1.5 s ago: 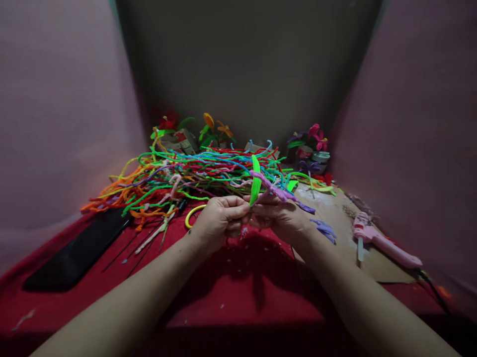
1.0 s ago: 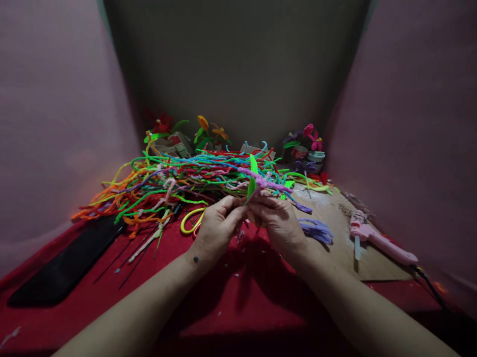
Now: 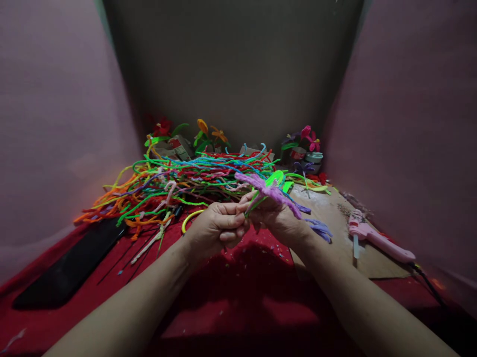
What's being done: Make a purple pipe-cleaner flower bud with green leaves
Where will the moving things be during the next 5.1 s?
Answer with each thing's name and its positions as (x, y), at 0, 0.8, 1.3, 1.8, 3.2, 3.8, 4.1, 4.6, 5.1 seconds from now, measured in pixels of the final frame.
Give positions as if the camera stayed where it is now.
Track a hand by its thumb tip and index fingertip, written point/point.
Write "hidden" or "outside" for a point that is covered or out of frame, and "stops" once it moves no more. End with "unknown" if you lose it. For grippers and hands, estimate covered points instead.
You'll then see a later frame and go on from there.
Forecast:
purple pipe-cleaner flower with green leaf: (265, 191) (259, 189) (263, 190) (259, 187) (263, 187) (264, 188) (260, 186) (264, 185) (261, 181)
left hand: (249, 218)/(251, 218) (249, 207)/(247, 217) (252, 214)/(247, 225) (249, 209)/(245, 220) (247, 211)/(248, 217) (251, 216)/(251, 213) (243, 207)/(245, 214) (249, 207)/(245, 217) (248, 208)/(244, 220)
right hand: (247, 212)/(244, 212) (248, 205)/(241, 203) (252, 210)/(249, 203) (247, 208)/(247, 206) (250, 206)/(249, 207) (251, 206)/(253, 205) (249, 206)/(248, 203) (251, 207)/(247, 202) (249, 204)/(249, 208)

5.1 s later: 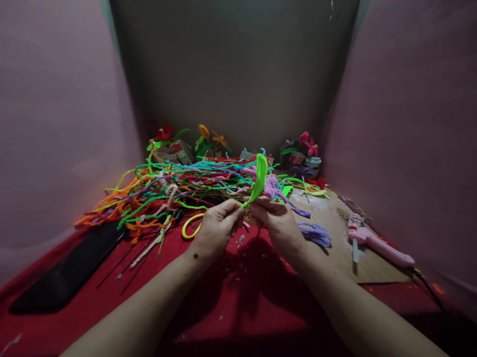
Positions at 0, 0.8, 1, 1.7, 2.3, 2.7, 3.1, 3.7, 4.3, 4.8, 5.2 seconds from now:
purple pipe-cleaner flower with green leaf: (261, 184) (266, 191) (261, 187) (260, 189) (262, 193) (259, 191) (259, 192) (261, 192) (263, 193) (260, 189) (254, 192)
left hand: (248, 211)/(244, 223) (244, 215)/(247, 223) (246, 211)/(244, 219) (249, 217)/(247, 224) (247, 214)/(248, 222) (249, 212)/(244, 221) (249, 212)/(244, 221) (250, 220)/(249, 223) (248, 228)/(244, 229) (255, 215)/(251, 229) (244, 202)/(236, 196)
right hand: (249, 207)/(248, 211) (250, 208)/(248, 208) (252, 206)/(257, 223) (250, 212)/(248, 206) (249, 213)/(250, 215) (250, 212)/(250, 214) (249, 213)/(252, 213) (251, 218)/(249, 214) (249, 218)/(244, 208) (252, 211)/(251, 209) (250, 213)/(246, 208)

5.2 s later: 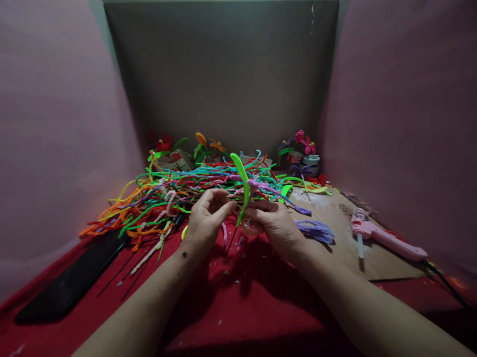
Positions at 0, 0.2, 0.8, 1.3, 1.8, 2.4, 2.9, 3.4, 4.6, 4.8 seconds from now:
purple pipe-cleaner flower with green leaf: (248, 190) (238, 196) (235, 203) (237, 204) (238, 201) (243, 198) (244, 194) (254, 189) stops
left hand: (238, 201)/(231, 196) (232, 202)/(219, 174) (235, 205)/(232, 206) (234, 210)/(233, 212) (235, 208)/(232, 202) (235, 211)/(236, 210) (195, 180)/(204, 176) (253, 215)/(247, 211) (239, 213)/(239, 217) (243, 212)/(238, 220)
right hand: (245, 211)/(242, 207) (238, 222)/(236, 221) (237, 227)/(239, 231) (238, 225)/(240, 229) (240, 222)/(239, 224) (244, 215)/(241, 215) (244, 216)/(242, 213) (251, 206)/(251, 203) (247, 210)/(244, 209) (246, 209)/(246, 210)

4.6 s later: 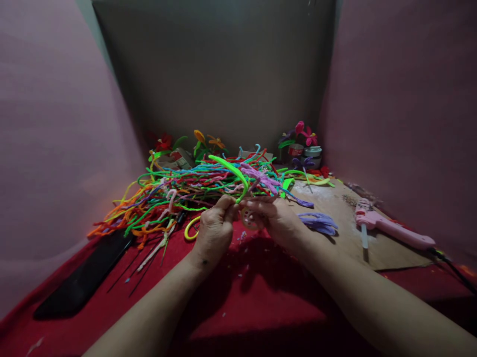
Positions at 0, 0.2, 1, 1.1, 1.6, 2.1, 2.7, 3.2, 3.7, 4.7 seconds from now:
purple pipe-cleaner flower with green leaf: (250, 182) (250, 183) (256, 194) (256, 194) (259, 185) (258, 185) (255, 188) (257, 187) (253, 185) (242, 193)
left hand: (238, 208)/(239, 212) (242, 207)/(238, 216) (241, 221)/(237, 228) (240, 222)/(237, 227) (246, 206)/(245, 213) (245, 209)/(243, 217) (243, 210)/(240, 216) (247, 210)/(247, 216) (246, 206)/(240, 199) (243, 203)/(243, 200)
right hand: (246, 204)/(243, 204) (245, 204)/(245, 205) (242, 218)/(234, 209) (241, 216)/(234, 208) (247, 202)/(245, 200) (245, 204)/(243, 201) (242, 207)/(239, 206) (245, 206)/(243, 204) (246, 204)/(244, 203) (236, 217)/(233, 216)

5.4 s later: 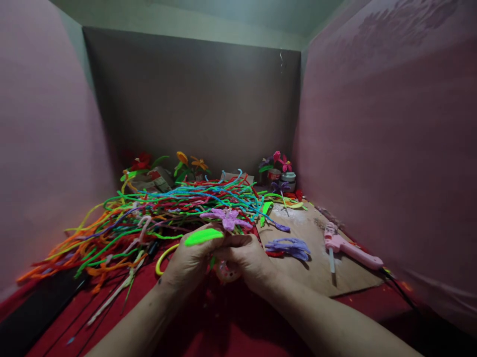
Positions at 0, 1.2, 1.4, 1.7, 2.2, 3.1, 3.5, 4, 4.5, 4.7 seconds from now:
purple pipe-cleaner flower with green leaf: (223, 225) (228, 222) (233, 218) (237, 217) (239, 217) (234, 215) (237, 219) (239, 211) stops
left hand: (225, 238)/(222, 238) (222, 241)/(220, 226) (223, 238)/(222, 225) (232, 243)/(230, 237) (229, 241)/(229, 251) (224, 240)/(215, 254) (223, 246)/(219, 256) (228, 240)/(222, 253) (229, 237)/(224, 250) (226, 236)/(220, 249)
right hand: (214, 255)/(211, 245) (218, 249)/(221, 248) (222, 241)/(224, 241) (229, 236)/(230, 236) (227, 236)/(228, 237) (222, 241)/(225, 242) (222, 246)/(222, 244) (225, 239)/(226, 241) (226, 235)/(225, 235) (226, 235)/(223, 237)

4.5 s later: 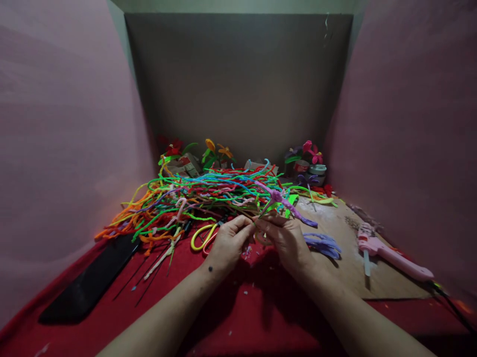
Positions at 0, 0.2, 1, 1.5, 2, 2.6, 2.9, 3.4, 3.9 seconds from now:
purple pipe-cleaner flower with green leaf: (274, 200) (272, 200) (271, 199) (270, 200) (267, 201) (269, 206) (266, 201) (263, 200) (269, 201)
left hand: (259, 224)/(254, 236) (257, 223)/(251, 235) (256, 223)/(253, 232) (254, 226)/(260, 234) (258, 228)/(255, 241) (251, 234)/(252, 244) (251, 230)/(249, 243) (258, 226)/(252, 239) (259, 229)/(257, 243)
right hand: (257, 222)/(255, 222) (258, 222)/(253, 223) (256, 222)/(247, 219) (255, 228)/(250, 227) (255, 226)/(258, 232) (255, 229)/(255, 229) (256, 227)/(254, 226) stops

